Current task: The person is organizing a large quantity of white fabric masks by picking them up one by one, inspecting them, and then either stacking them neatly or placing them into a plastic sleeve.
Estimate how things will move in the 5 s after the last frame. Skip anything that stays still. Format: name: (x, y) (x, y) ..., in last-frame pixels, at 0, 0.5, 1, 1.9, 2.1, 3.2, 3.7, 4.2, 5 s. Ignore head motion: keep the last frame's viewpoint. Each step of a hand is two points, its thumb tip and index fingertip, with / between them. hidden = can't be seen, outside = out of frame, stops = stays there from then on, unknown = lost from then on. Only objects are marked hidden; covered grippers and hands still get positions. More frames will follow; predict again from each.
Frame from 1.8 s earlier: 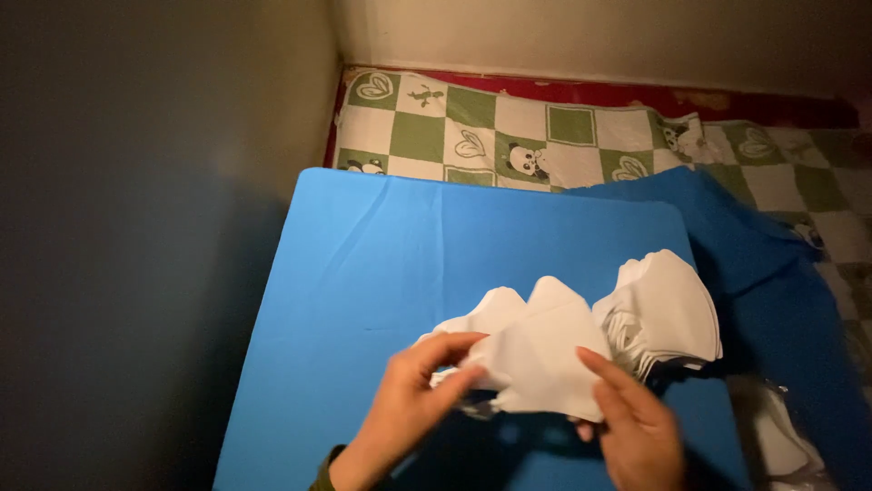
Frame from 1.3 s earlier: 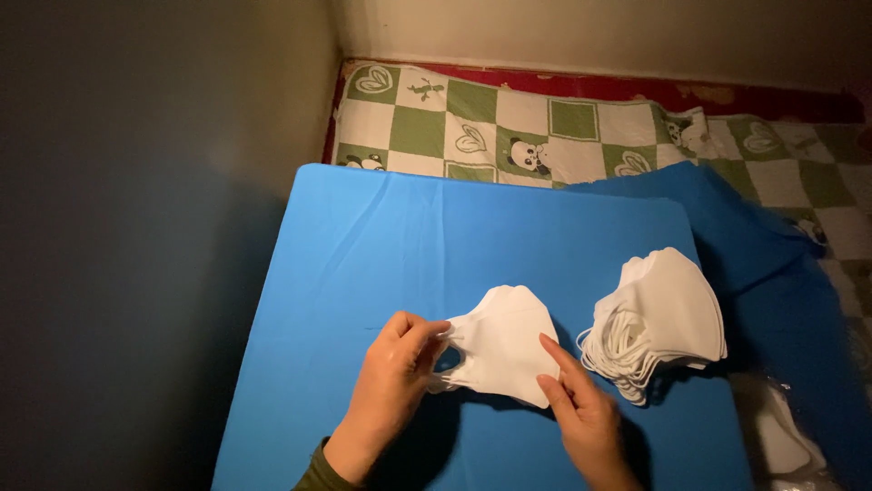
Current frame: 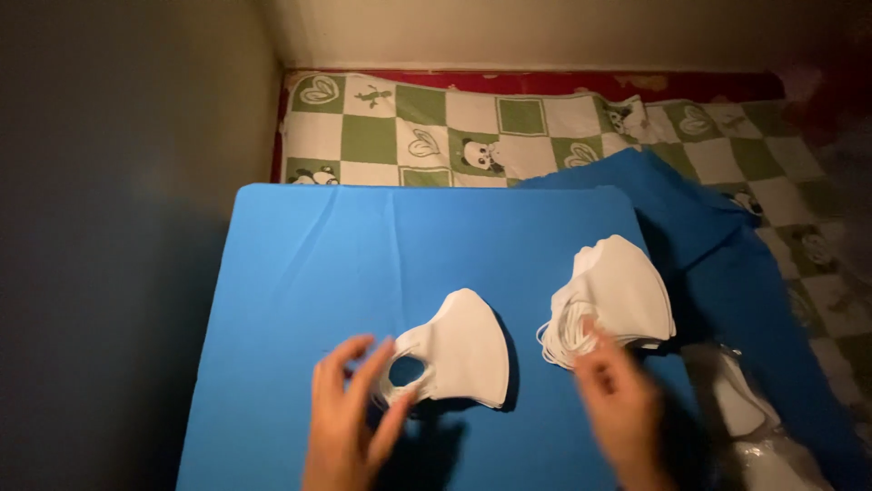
white fabric mask: (623, 289) (623, 289) (631, 288) (574, 358) (507, 361) (456, 351) (469, 345) stops
white fabric mask: hidden hidden hidden (628, 293) (628, 293) (628, 293) (628, 293) (629, 291) (565, 364)
left hand: (413, 397)/(392, 346) (502, 477)/(493, 470) (503, 478)/(496, 479) (472, 422)/(439, 334) (437, 383)/(442, 337) (395, 361)/(402, 340) (445, 461)/(446, 429) (488, 479)/(487, 468) (488, 424)/(444, 323)
right hand: (578, 367)/(586, 332) (643, 312)/(670, 291) (642, 314)/(670, 288) (626, 394)/(636, 360) (571, 387)/(579, 338) (504, 370)/(494, 339) (661, 320)/(677, 296) (644, 316)/(669, 291) (617, 393)/(626, 352)

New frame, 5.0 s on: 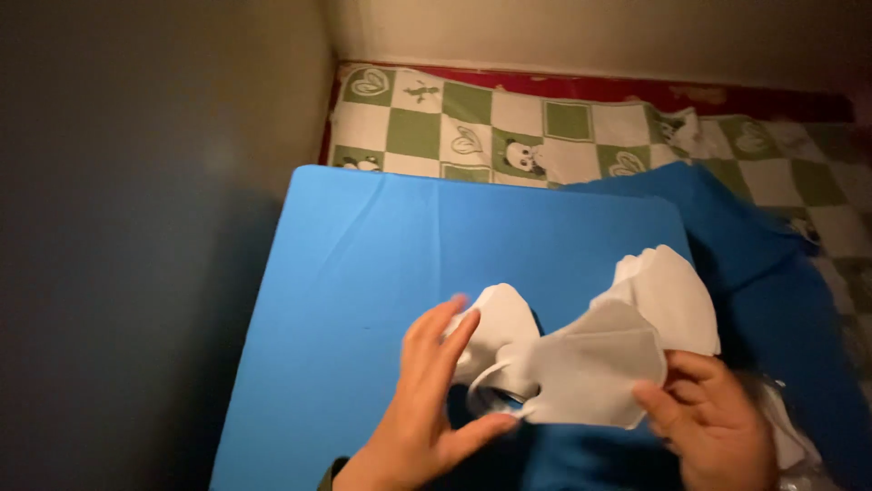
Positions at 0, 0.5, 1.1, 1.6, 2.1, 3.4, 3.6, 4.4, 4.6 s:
white fabric mask: (595, 368) (498, 350) (492, 346) hidden hidden hidden hidden hidden hidden
small stack of white masks: (492, 338) (492, 338) (492, 338) (494, 352) (510, 370) (512, 431) (513, 433) (517, 450) (510, 448)
left hand: (515, 418)/(479, 315) (436, 341)/(439, 326) (455, 348)/(435, 304) (498, 333)/(474, 321) (490, 382)/(502, 316) (500, 414)/(501, 377) (504, 420)/(506, 386) (510, 450)/(508, 406) (442, 466)/(452, 395)
right hand: (644, 404)/(656, 364) (537, 376)/(549, 328) (526, 378)/(548, 336) (513, 377)/(542, 331) (531, 420)/(543, 352) (530, 455)/(543, 372) (532, 460)/(545, 372) (540, 460)/(534, 414) (560, 452)/(555, 393)

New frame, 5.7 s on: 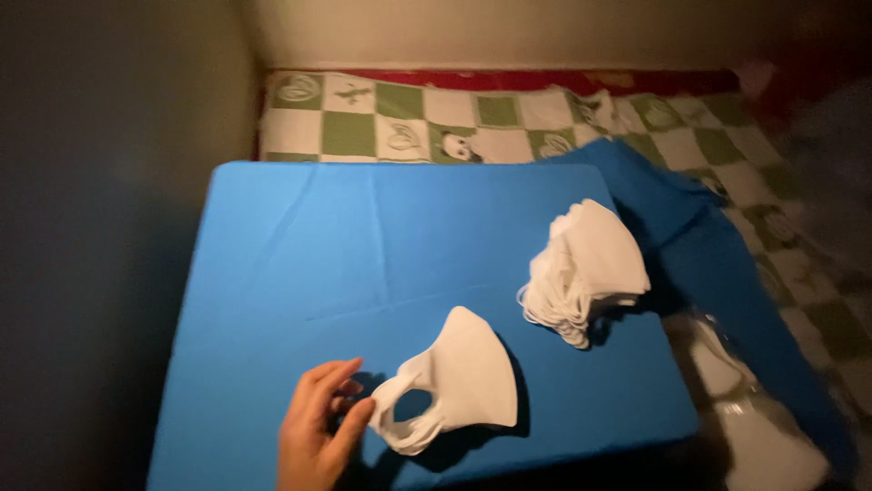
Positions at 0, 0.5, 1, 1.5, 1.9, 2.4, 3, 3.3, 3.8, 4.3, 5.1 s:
small stack of white masks: (461, 381) (461, 381) (461, 381) (461, 381) (461, 381) (461, 381) (461, 381) (450, 373) (442, 379) (446, 368) (393, 350)
clear plastic sleeve: hidden hidden hidden (411, 256) (371, 248) (378, 237) (371, 264) (387, 266) (372, 258) (367, 248) (386, 271)
left hand: (370, 406)/(361, 370) (340, 413)/(329, 380) (369, 402)/(362, 375) (326, 338)/(260, 251) (353, 300)/(282, 224) (296, 257)/(289, 219) (307, 323)/(290, 284) (314, 271)/(357, 233) (324, 285)/(331, 260) (345, 274)/(342, 264) (381, 326)/(380, 305)

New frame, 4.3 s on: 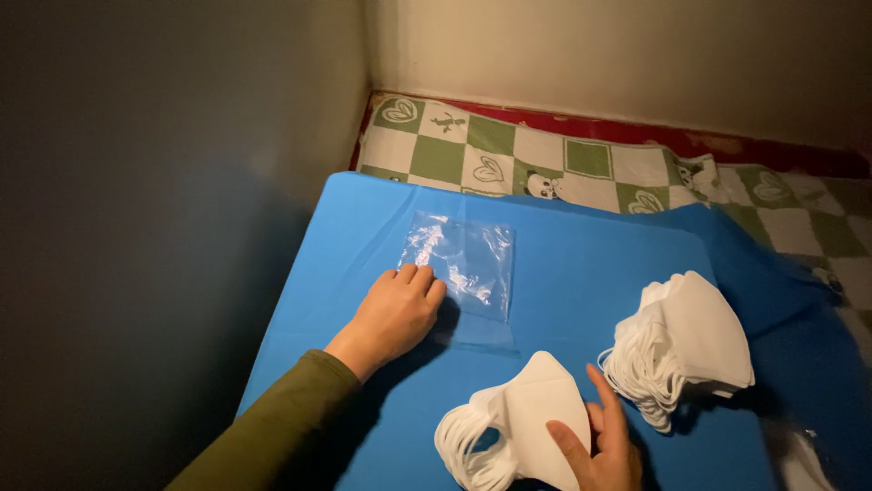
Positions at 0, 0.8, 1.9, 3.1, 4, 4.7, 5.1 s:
small stack of white masks: (529, 423) (503, 400) (496, 399) (494, 394) (487, 398) (495, 362) (498, 348)
clear plastic sleeve: (458, 278) (476, 305) (491, 312) (495, 314) (487, 319) (490, 306) (495, 301)
left hand: (432, 299)/(432, 289) (464, 361)/(466, 340) (472, 364)/(481, 340) (474, 374)/(445, 303) (474, 378)/(441, 317) (452, 359)/(451, 324) (456, 364)/(452, 327)
right hand: (555, 434)/(592, 374) (543, 402)/(546, 334) (527, 402)/(515, 368) (484, 422)/(517, 350) (514, 470)/(500, 390) (528, 389)/(486, 346) (531, 378)/(486, 327)

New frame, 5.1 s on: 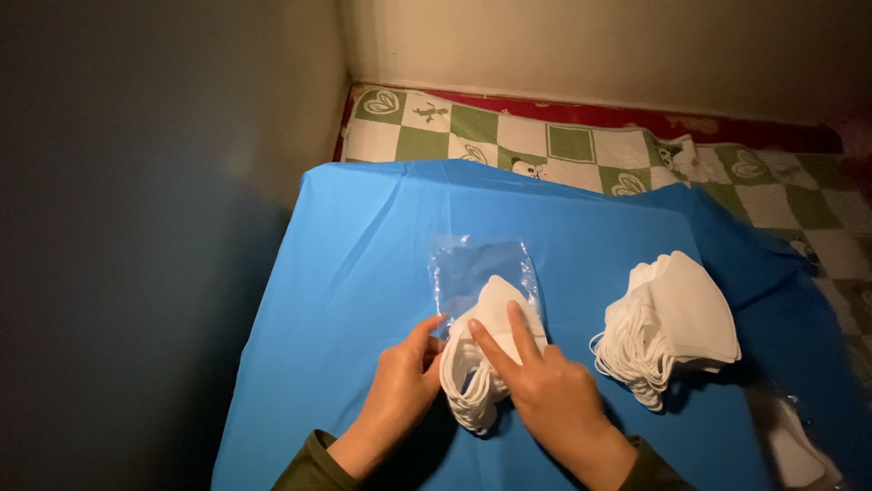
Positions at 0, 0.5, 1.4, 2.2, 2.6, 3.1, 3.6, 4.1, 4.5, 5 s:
small stack of white masks: (492, 341) (469, 299) (468, 301) (475, 314) (472, 314) (469, 318) (483, 329) stops
clear plastic sleeve: (485, 293) (463, 292) (462, 304) (473, 315) (468, 316) (467, 322) (480, 333) (483, 334) stops
left hand: (449, 358)/(443, 321) (455, 382)/(464, 342) (444, 341)/(439, 294) (463, 399)/(480, 347) (478, 398)/(425, 326) (434, 392)/(430, 342) (443, 392)/(448, 367) (443, 395)/(455, 367) (454, 396)/(446, 394) (444, 376)/(446, 356)
right hand: (524, 368)/(477, 320) (486, 321)/(457, 272) (497, 348)/(487, 298) (490, 408)/(487, 370) (488, 414)/(489, 372) (452, 463)/(451, 413) (486, 479)/(477, 439) (538, 428)/(529, 407) (538, 390)/(536, 377) (536, 371)/(534, 365)

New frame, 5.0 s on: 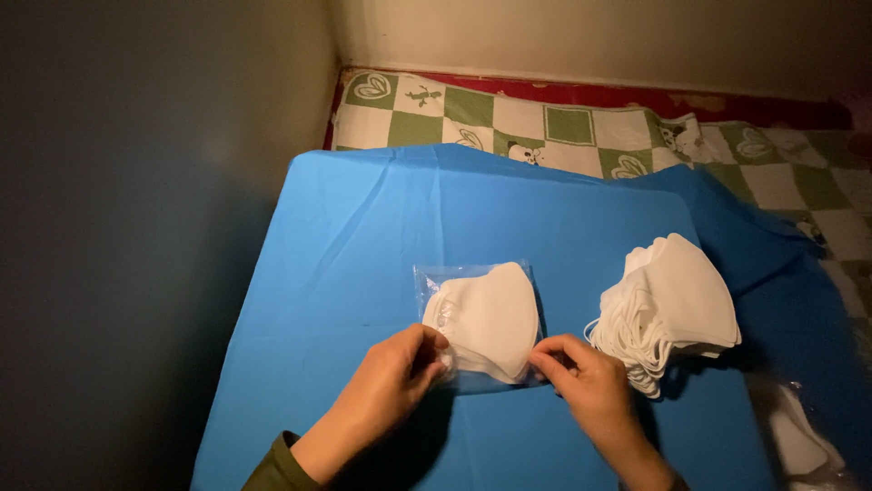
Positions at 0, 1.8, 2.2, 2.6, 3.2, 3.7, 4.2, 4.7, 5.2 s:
small stack of white masks: (485, 322) hidden outside outside outside outside outside hidden hidden
clear plastic sleeve: (481, 321) hidden outside outside outside outside outside hidden hidden
left hand: (439, 369)/(441, 349) (521, 490)/(529, 439) (420, 440)/(432, 398) (398, 445)/(401, 397) (407, 433)/(407, 395) (407, 433)/(404, 396) (410, 432)/(410, 399) (427, 443)/(431, 409) (427, 449)/(435, 415)

